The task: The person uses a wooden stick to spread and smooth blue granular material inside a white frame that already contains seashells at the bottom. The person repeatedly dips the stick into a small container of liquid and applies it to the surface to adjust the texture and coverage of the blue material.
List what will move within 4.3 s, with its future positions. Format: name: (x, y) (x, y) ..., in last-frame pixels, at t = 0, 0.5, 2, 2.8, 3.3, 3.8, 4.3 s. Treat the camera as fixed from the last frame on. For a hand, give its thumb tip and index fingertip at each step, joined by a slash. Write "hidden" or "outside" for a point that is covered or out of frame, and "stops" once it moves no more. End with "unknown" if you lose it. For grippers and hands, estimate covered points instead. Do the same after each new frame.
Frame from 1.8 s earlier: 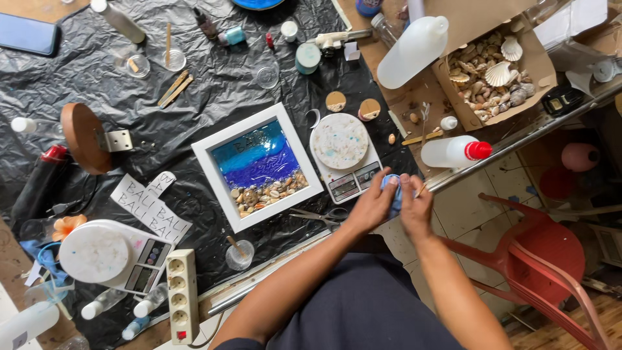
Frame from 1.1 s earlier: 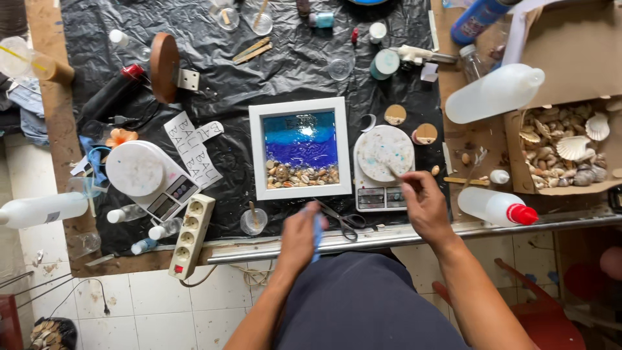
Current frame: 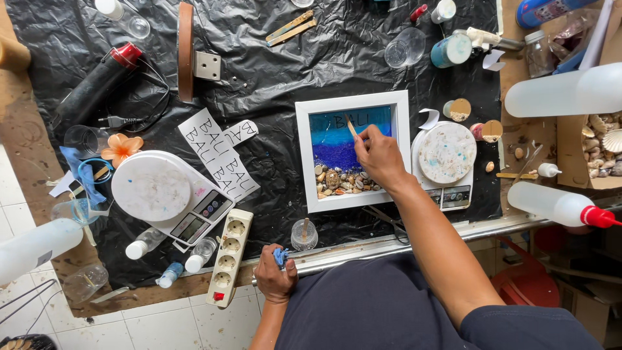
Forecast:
wooden craft stick: (355, 135) (335, 134) (342, 140) (343, 138) (379, 132) stops
right hand: (355, 139)/(360, 144) (340, 142)/(343, 146) (349, 153)/(352, 148) (350, 152)/(353, 147) (381, 141)/(385, 139) stops

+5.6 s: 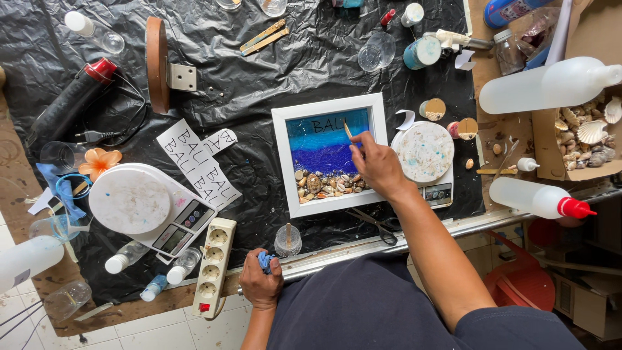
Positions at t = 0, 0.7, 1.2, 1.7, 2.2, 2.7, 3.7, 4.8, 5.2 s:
wooden craft stick: (350, 135) (352, 133) (350, 132) (352, 133) (366, 130) stops
right hand: (351, 150)/(353, 141) (353, 147)/(355, 139) (351, 145)/(353, 138) (353, 147)/(355, 140) (365, 140)/(367, 135) (364, 143)/(366, 139) (361, 145)/(362, 138) (367, 141)/(368, 138) (365, 141)/(365, 137)

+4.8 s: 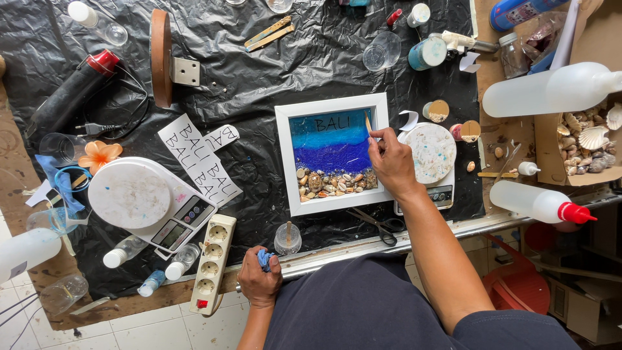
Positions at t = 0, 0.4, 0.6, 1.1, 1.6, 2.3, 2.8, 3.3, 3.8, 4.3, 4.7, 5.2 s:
wooden craft stick: (370, 131) (367, 131) (367, 130) (367, 130) (367, 132) (365, 132) (367, 132) (362, 133) (361, 137) (324, 236) (315, 250) (337, 144)
crumpled blue cloth: (264, 259) (264, 259) (264, 258) (264, 258) (264, 258) (264, 259) (264, 259) (263, 258) (263, 258) (275, 235) (286, 238) (259, 264)
left hand: (272, 256)/(263, 252) (272, 256)/(264, 251) (272, 256)/(263, 251) (272, 256)/(263, 251) (272, 256)/(263, 250) (272, 256)/(263, 251) (271, 256)/(263, 251) (272, 256)/(263, 251) (260, 265)/(262, 251) (248, 242)/(265, 215) (287, 245)/(280, 238) (260, 267)/(254, 263)
right hand: (371, 141)/(372, 138) (368, 141)/(368, 137) (368, 142)/(369, 138) (369, 139)/(369, 138) (370, 141)/(369, 140) (369, 139)/(368, 138) (371, 138)/(370, 138) (365, 141)/(363, 138) (374, 148)/(369, 145) (356, 241)/(345, 238) (336, 250)/(324, 250) (347, 149)/(343, 145)

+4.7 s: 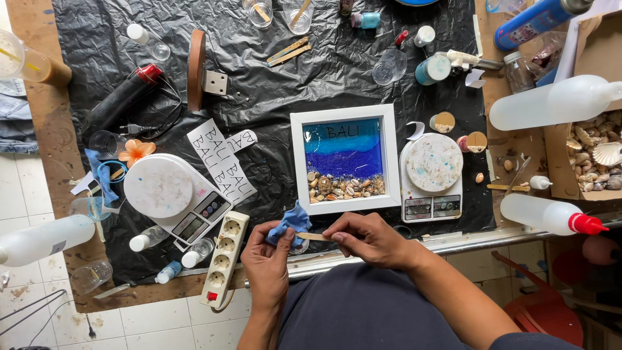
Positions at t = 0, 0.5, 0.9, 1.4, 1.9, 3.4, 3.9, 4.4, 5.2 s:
wooden craft stick: (316, 236) (344, 146) (329, 141) (327, 140) (352, 138) (322, 150) (334, 150) (348, 139) (322, 134)
crumpled blue cloth: (291, 225) (266, 257) (269, 252) stops
left hand: (291, 231)/(285, 225) (267, 260)/(261, 256) (268, 255)/(264, 251) stops
right hand: (335, 237)/(325, 236) (352, 151)/(349, 148) (335, 147)/(331, 144) (333, 146)/(329, 143) (361, 150)/(357, 139) (339, 150)/(336, 145) (349, 155)/(349, 152) (358, 148)/(359, 149) (334, 145)/(335, 145)

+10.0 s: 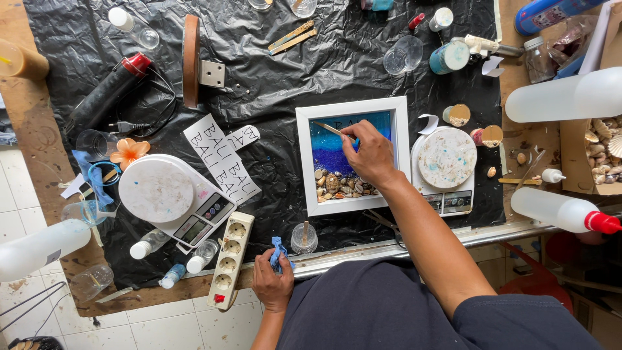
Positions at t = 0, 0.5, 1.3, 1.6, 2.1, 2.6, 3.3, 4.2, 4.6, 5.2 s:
wooden craft stick: (330, 128) (374, 129) (394, 130) (396, 128) (397, 129) (386, 130) (341, 139) (338, 131) (335, 128) (332, 128)
right hand: (344, 136)/(342, 135) (382, 138)/(383, 134) (397, 140)/(397, 131) (398, 139)/(397, 130) (399, 137)/(398, 129) (388, 141)/(386, 132) (357, 149)/(355, 142) (350, 137)/(349, 134) (345, 132)/(343, 129) (342, 131)/(340, 128)

